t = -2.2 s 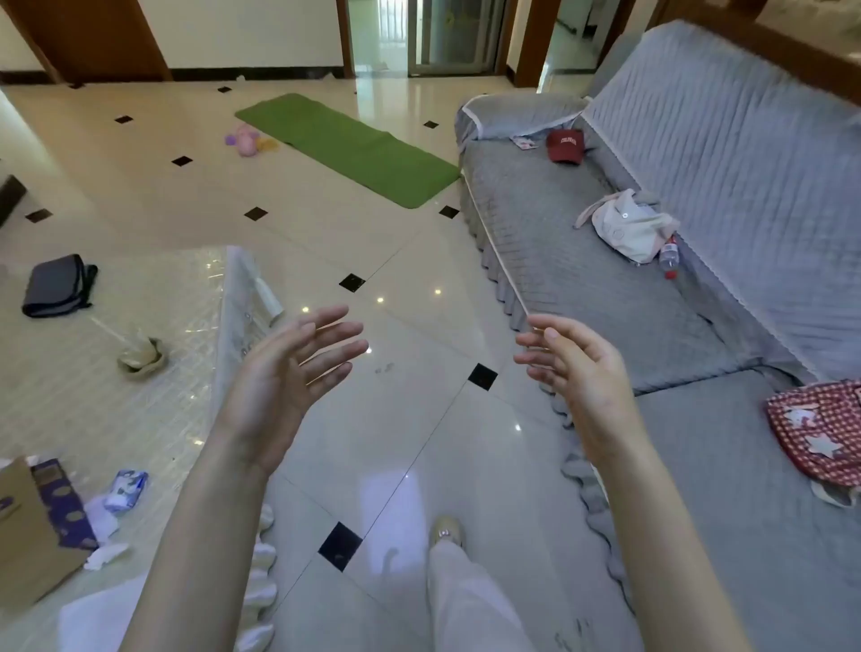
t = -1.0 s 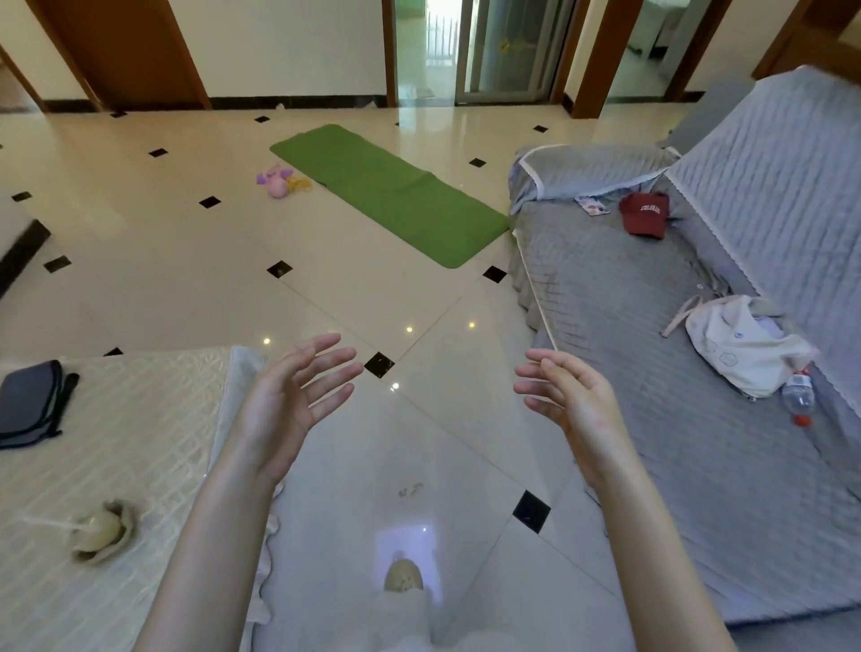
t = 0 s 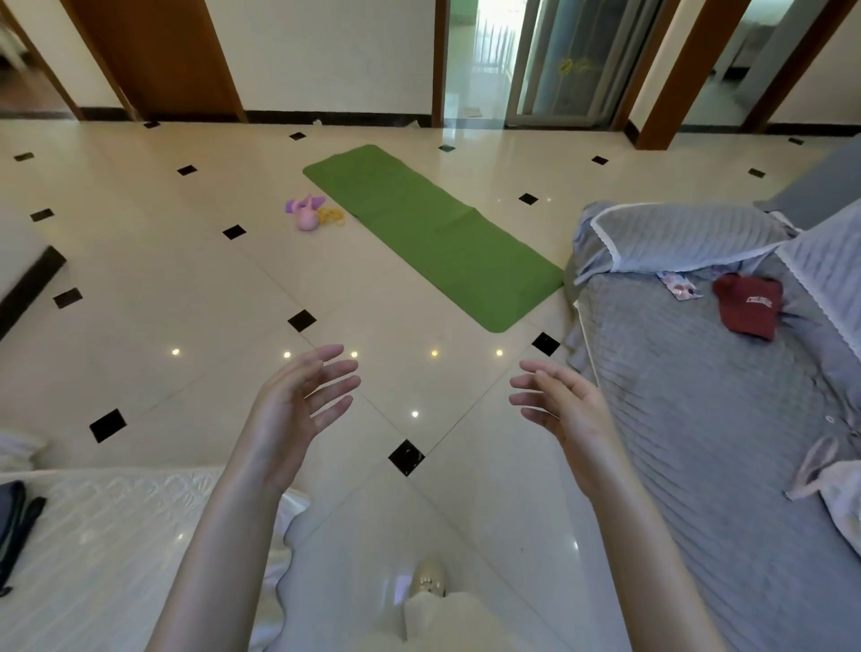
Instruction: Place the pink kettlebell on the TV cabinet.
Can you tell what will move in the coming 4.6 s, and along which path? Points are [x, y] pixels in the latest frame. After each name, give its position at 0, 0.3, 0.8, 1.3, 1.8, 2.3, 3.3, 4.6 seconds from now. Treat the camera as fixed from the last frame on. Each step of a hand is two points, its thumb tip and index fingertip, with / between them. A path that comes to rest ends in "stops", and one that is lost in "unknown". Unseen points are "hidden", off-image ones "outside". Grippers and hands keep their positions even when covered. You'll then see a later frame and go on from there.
left hand: [319, 362]/[346, 349] [315, 290]/[336, 279] [297, 163]/[312, 157] [319, 112]/[328, 106] [367, 76]/[375, 68] [353, 53]/[360, 48] [273, 29]/[278, 26] [247, 34]/[252, 33]
right hand: [536, 374]/[517, 367] [505, 294]/[489, 288] [436, 185]/[424, 176] [424, 136]/[414, 128] [457, 81]/[448, 74] [438, 68]/[431, 62] [343, 39]/[337, 34] [294, 42]/[290, 36]

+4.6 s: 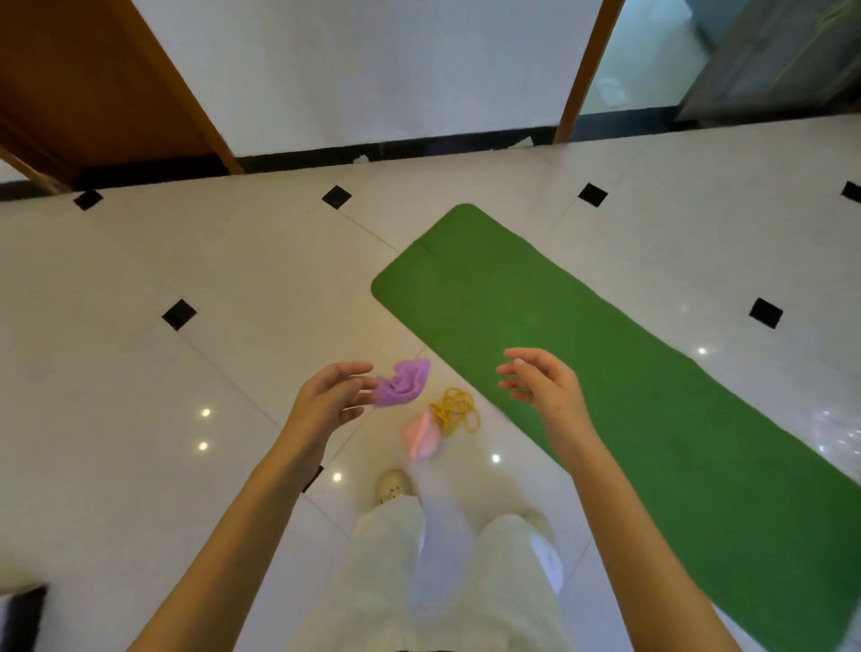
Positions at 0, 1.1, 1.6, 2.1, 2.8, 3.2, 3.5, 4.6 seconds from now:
pink kettlebell: [422, 436] [422, 436] [422, 436] [419, 432] [420, 425] [426, 392] [430, 364] [492, 442]
left hand: [362, 380]/[375, 367] [414, 402]/[416, 394] [415, 425]/[414, 418] [419, 440]/[425, 440] [422, 412]/[426, 429] [431, 361]/[433, 395] [431, 310]/[431, 361] [469, 394]/[506, 378]
right hand: [515, 364]/[505, 356] [446, 395]/[446, 390] [438, 412]/[438, 410] [435, 410]/[425, 423] [436, 396]/[423, 411] [455, 359]/[435, 372] [464, 327]/[450, 345] [534, 435]/[605, 416]

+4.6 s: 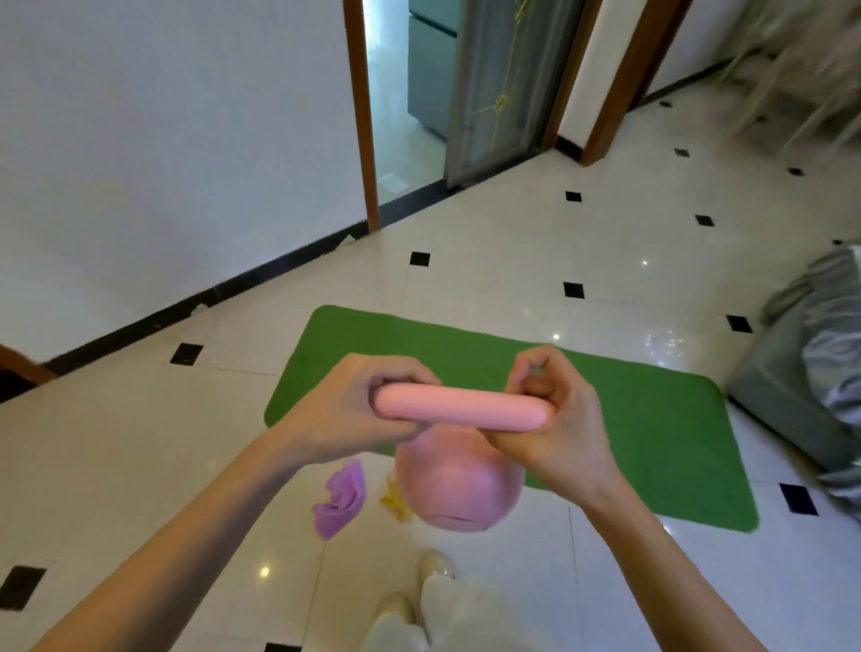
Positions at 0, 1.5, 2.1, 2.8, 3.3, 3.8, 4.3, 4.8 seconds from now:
pink kettlebell: [459, 460] outside outside outside hidden hidden hidden hidden
left hand: [429, 426]/[447, 400] outside outside outside unknown
right hand: [483, 427]/[512, 386] outside outside unknown

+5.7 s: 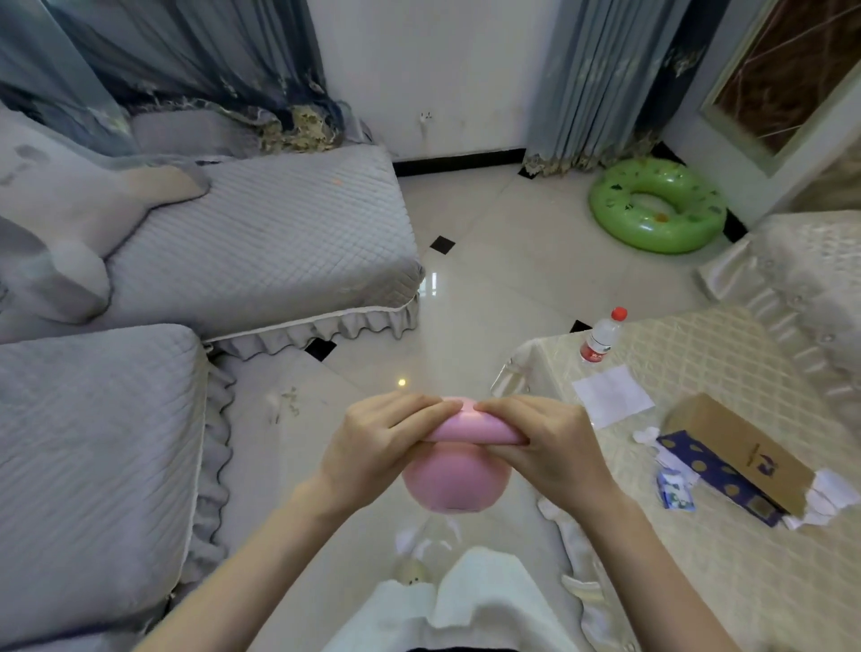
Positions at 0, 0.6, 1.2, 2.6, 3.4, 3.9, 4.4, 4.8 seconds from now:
pink kettlebell: [457, 462] [472, 260] [494, 164] [607, 74] [683, 49] [723, 44] [805, 62] outside
left hand: [444, 422]/[455, 395] [463, 239]/[469, 220] [489, 143]/[495, 133] [609, 65]/[623, 58] [682, 45]/[704, 34] [728, 36]/[752, 25] [808, 50]/[832, 45] outside
right hand: [478, 427]/[478, 406] [487, 236]/[486, 235] [510, 154]/[510, 152] [624, 69]/[627, 72] [700, 52]/[703, 51] [736, 57]/[745, 50] [813, 80]/[828, 66] outside

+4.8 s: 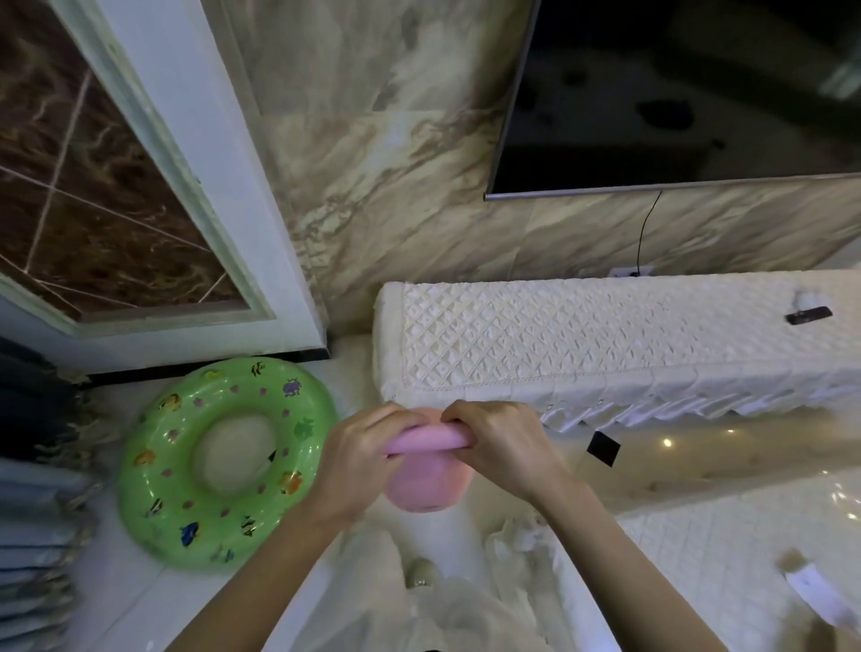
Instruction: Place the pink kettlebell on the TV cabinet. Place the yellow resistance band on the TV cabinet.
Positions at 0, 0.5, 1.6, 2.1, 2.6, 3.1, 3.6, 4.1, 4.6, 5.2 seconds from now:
pink kettlebell: [428, 467] [412, 373] [436, 309] [469, 306] [501, 305] [525, 300] [526, 300] [523, 288] stops
left hand: [403, 440]/[427, 416] [385, 330]/[414, 310] [430, 266]/[441, 261] [466, 274]/[475, 266] [496, 271]/[505, 266] [524, 269]/[534, 264] [521, 269]/[530, 263] [504, 258]/[512, 258] [491, 221]/[502, 210] [473, 163]/[486, 157]
right hand: [461, 453]/[450, 425] [434, 345]/[431, 327] [458, 266]/[448, 263] [488, 271]/[482, 271] [522, 270]/[517, 268] [550, 265]/[545, 262] [547, 266]/[544, 262] [556, 267]/[550, 256] [544, 255]/[542, 248] [588, 192]/[584, 195]

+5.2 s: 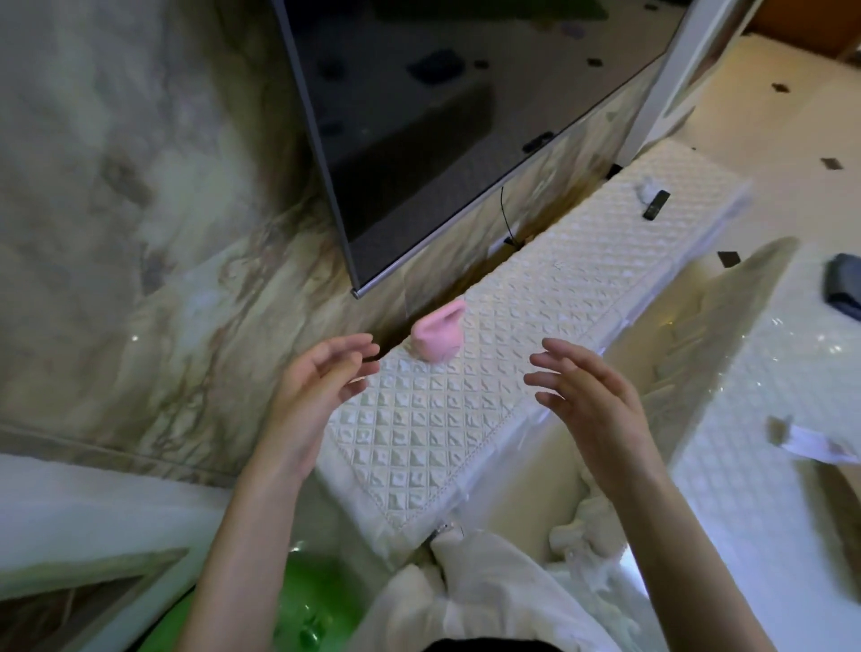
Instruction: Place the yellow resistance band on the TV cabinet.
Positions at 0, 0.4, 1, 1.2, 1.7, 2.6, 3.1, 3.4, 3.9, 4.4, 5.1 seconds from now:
left hand: [359, 356]/[372, 339] [446, 353]/[462, 340] outside outside outside unknown
right hand: [555, 355]/[540, 344] [747, 495]/[682, 442] outside outside unknown

